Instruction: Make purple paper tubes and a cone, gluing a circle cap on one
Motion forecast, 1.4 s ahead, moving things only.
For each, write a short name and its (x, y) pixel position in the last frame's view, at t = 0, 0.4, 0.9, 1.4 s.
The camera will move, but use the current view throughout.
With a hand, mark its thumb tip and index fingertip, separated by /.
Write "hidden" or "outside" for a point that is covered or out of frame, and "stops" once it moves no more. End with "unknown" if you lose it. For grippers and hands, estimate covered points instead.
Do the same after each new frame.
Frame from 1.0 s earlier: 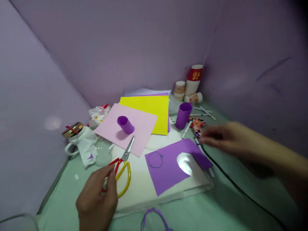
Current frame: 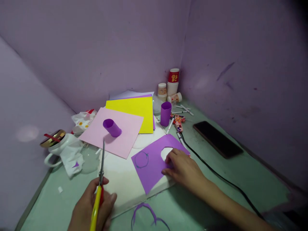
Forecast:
scissors with red and yellow handles: (112, 167) (118, 165) (125, 156) (110, 159)
purple paper sheet with cutouts: (154, 163) (148, 161) (151, 165) (133, 144)
right hand: (165, 171)/(167, 166) (166, 163)/(165, 164) (157, 167)/(155, 165) (151, 154)/(147, 143)

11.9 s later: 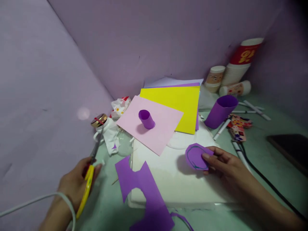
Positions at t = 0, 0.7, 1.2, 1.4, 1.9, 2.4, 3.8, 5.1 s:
scissors with red and yellow handles: (91, 167) (111, 144) (115, 146) (115, 151) (113, 154) stops
purple paper circle cap: (198, 157) (195, 161) (189, 161) (187, 162) (185, 161) (196, 170) stops
purple paper tube with capped end: (147, 119) (147, 119) (147, 119) (147, 119) (147, 119) (150, 118) (192, 168) hidden
open purple paper tube: (221, 112) (221, 112) (221, 112) (221, 112) (221, 112) (221, 112) (221, 112) (239, 113)
left hand: (104, 168)/(99, 167) (112, 147)/(110, 140) (119, 148)/(116, 145) (116, 153)/(113, 151) (133, 133)/(120, 124) (159, 125)/(148, 117) (207, 181)/(190, 158) unknown
right hand: (200, 155)/(199, 154) (198, 156)/(198, 159) (196, 159)/(192, 151) (197, 162)/(191, 152) (202, 162)/(194, 149) (203, 160)/(197, 148) (194, 179)/(187, 154) (229, 116)/(239, 86)

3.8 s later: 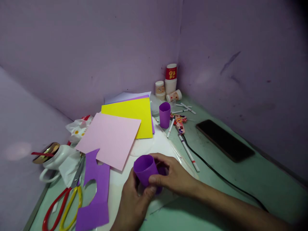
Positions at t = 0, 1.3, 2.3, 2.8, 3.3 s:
purple paper tube with capped end: (147, 172) hidden (99, 150) stops
open purple paper tube: (165, 116) (169, 116) (164, 163) (164, 163) (157, 163)
right hand: (146, 182)/(142, 160) (163, 120)/(163, 98) (154, 178)/(155, 144) (151, 178)/(150, 157) unknown

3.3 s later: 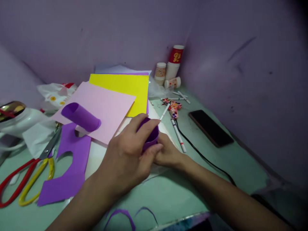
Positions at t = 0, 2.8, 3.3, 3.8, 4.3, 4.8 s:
open purple paper tube: (150, 135) (173, 125) (166, 86) (132, 85) (102, 106) (102, 106)
left hand: (155, 143)/(160, 121) (135, 175)/(143, 166) (128, 164)/(139, 160) (130, 164)/(140, 160) stops

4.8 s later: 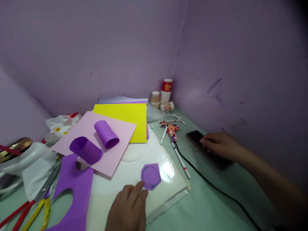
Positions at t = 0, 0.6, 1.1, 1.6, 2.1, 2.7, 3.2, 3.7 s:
floral hot glue gun: (171, 129) (172, 128) (173, 122) (191, 107) (206, 160) (167, 180) (152, 176) (138, 180)
right hand: (201, 140)/(201, 146) (172, 134)/(174, 137) (170, 125)/(169, 126) (185, 117)/(190, 113) (208, 173)/(197, 171) (179, 200)/(169, 189) (171, 187)/(166, 176) (159, 185)/(156, 178)

